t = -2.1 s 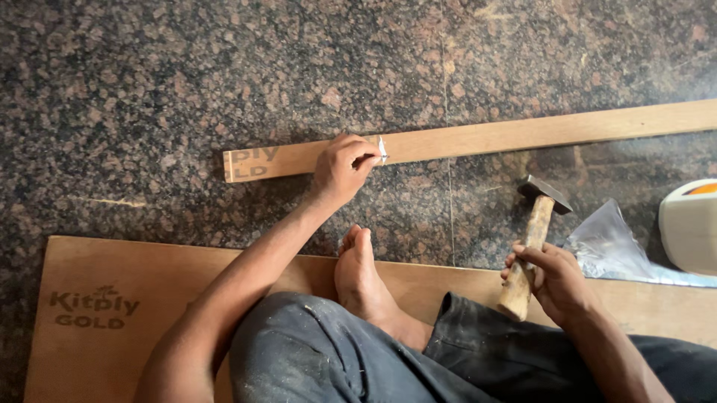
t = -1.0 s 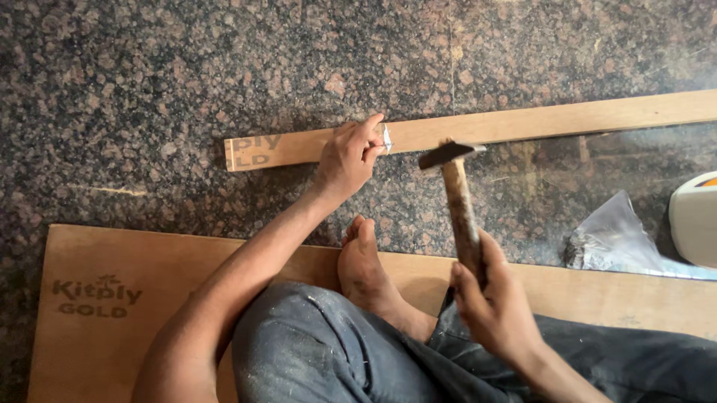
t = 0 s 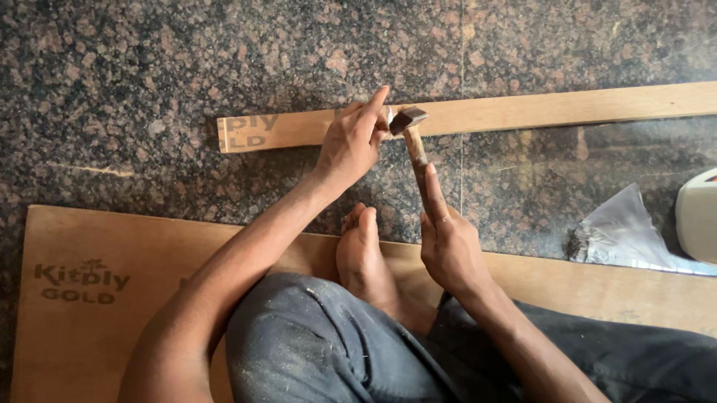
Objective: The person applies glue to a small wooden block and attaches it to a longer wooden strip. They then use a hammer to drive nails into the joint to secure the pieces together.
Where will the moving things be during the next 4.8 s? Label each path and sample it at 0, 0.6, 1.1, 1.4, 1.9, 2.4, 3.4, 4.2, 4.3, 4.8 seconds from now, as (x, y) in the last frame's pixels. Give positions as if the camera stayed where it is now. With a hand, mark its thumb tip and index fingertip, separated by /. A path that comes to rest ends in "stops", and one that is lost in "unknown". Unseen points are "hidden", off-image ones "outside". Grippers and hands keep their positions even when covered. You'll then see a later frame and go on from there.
hammer with wooden handle: (420, 162) (436, 159) (435, 156) (435, 154) (462, 158) (436, 154) (454, 153) (452, 156) (436, 161) (436, 160)
left hand: (381, 130)/(384, 86) (379, 129)/(380, 86) (382, 127)/(383, 83) (379, 128)/(381, 81) (380, 128)/(382, 86) (382, 126)/(382, 81) (380, 125)/(380, 82) (382, 131)/(379, 89) (382, 128)/(381, 87) (370, 142)/(372, 107)
right hand: (427, 218)/(442, 163) (430, 217)/(447, 165) (437, 211)/(456, 159) (438, 214)/(456, 159) (443, 211)/(468, 163) (437, 213)/(458, 159) (444, 207)/(467, 158) (440, 215)/(467, 168) (438, 215)/(461, 166) (434, 216)/(455, 167)

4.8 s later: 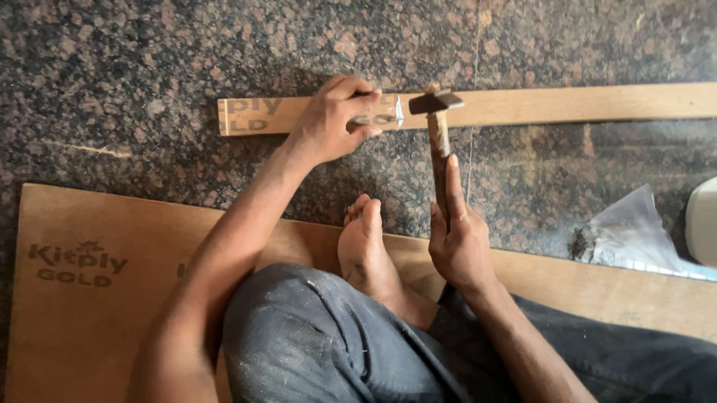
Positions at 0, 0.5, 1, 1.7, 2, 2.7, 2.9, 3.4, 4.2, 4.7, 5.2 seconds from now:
hammer with wooden handle: (441, 152) (424, 152) (464, 154) (455, 163) (455, 168) (455, 162) (456, 152) (435, 156) (453, 143) (455, 168) (441, 151)
right hand: (437, 209)/(461, 160) (424, 212)/(441, 165) (441, 207)/(467, 164) (441, 213)/(454, 162) (446, 208)/(454, 165) (445, 211)/(461, 161) (447, 206)/(468, 160) (442, 210)/(463, 162) (448, 203)/(469, 153) (439, 212)/(449, 166) (441, 206)/(455, 155)

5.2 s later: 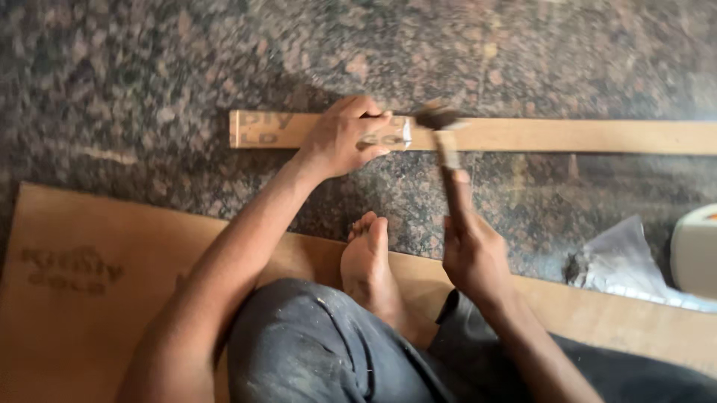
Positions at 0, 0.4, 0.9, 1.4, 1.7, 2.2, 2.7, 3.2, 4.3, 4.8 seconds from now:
hammer with wooden handle: (450, 166) (473, 176) (433, 165) (472, 183) (476, 168) (440, 165) (481, 169) (451, 165) (448, 142) (496, 139)
left hand: (385, 147)/(388, 115) (385, 146)/(388, 111) (386, 146)/(389, 110) (383, 147)/(385, 112) (383, 147)/(388, 112) (385, 143)/(391, 109) (382, 146)/(386, 110) (384, 145)/(388, 111) (393, 120)/(397, 86) (393, 121)/(397, 85)
right hand: (448, 219)/(465, 171) (453, 216)/(476, 179) (446, 226)/(457, 177) (454, 219)/(476, 180) (455, 219)/(485, 177) (451, 224)/(466, 174) (457, 220)/(488, 176) (471, 210)/(474, 162) (467, 197)/(470, 145) (482, 189)/(509, 142)

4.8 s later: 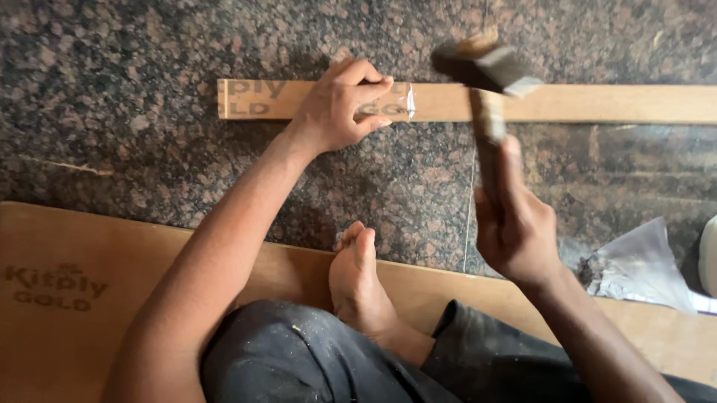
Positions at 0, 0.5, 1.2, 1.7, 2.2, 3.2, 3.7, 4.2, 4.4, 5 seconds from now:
hammer with wooden handle: (491, 139) (447, 142) (452, 140) (491, 131) (470, 137) (475, 152) (461, 140) (511, 142) (440, 146) (490, 159)
right hand: (479, 192)/(504, 142) (467, 196)/(476, 141) (461, 197)/(475, 137) (480, 188)/(514, 133) (468, 199)/(497, 144) (459, 208)/(475, 153) (465, 200)/(490, 138) (481, 196)/(526, 147) (459, 202)/(470, 149) (468, 201)/(502, 157)

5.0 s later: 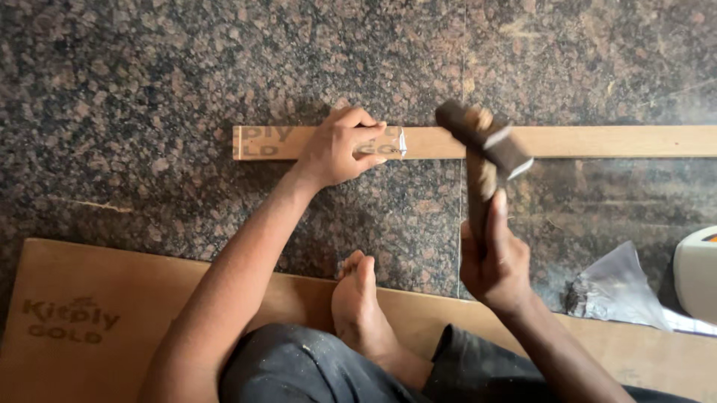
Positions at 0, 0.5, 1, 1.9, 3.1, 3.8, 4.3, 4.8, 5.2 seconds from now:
hammer with wooden handle: (482, 193) (428, 184) (457, 172) (445, 183) (458, 183) (464, 175) (480, 200) (451, 174) (468, 178)
left hand: (380, 164)/(382, 133) (381, 157)/(385, 127) (381, 157)/(383, 130) (382, 155)/(385, 128) (385, 156)/(385, 127) (387, 156)/(388, 127) (374, 154)/(386, 126) (353, 135)/(385, 103) (351, 141)/(380, 109)
right hand: (464, 230)/(491, 192) (450, 230)/(457, 182) (460, 224)/(474, 176) (449, 231)/(458, 183) (463, 227)/(477, 179) (461, 226)/(482, 176) (459, 237)/(473, 196) (460, 228)/(472, 175) (463, 231)/(483, 182)

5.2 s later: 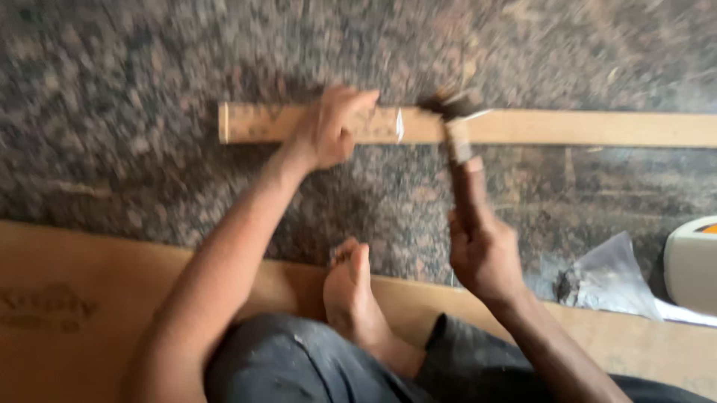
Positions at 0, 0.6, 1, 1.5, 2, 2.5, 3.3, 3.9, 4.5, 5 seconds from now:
hammer with wooden handle: (462, 159) (440, 159) (424, 161) (500, 169) (425, 165) (432, 161) (605, 158) (450, 151) outside outside
left hand: (340, 123)/(370, 89) (337, 120)/(369, 84) (339, 121)/(370, 88) (334, 129)/(365, 95) (335, 124)/(369, 89) (338, 126)/(370, 89) (336, 116)/(369, 82) (341, 118)/(370, 89) (422, 270)/(436, 295) (450, 356)/(475, 317)
right hand: (457, 214)/(477, 162) (447, 212)/(461, 155) (448, 219)/(457, 164) (465, 214)/(504, 177) (438, 222)/(442, 165) (435, 212)/(450, 155) (496, 210)/(559, 166) (446, 211)/(465, 146) (481, 394)/(489, 328) outside/(429, 382)

